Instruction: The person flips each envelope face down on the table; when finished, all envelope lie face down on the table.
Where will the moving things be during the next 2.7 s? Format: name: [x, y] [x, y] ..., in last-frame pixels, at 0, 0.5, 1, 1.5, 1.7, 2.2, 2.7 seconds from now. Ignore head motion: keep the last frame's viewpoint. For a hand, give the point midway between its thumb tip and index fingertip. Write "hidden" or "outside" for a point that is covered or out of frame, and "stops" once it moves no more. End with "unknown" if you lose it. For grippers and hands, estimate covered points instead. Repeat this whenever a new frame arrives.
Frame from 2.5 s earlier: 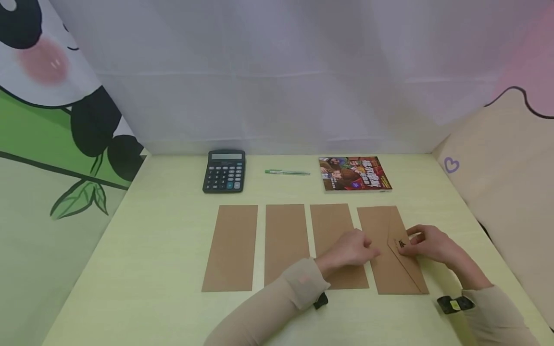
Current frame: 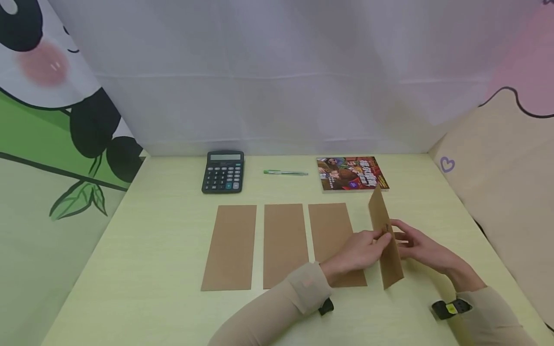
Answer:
left hand: [382, 235] [376, 236] [373, 231] [365, 232] [362, 233] [360, 240] [361, 249]

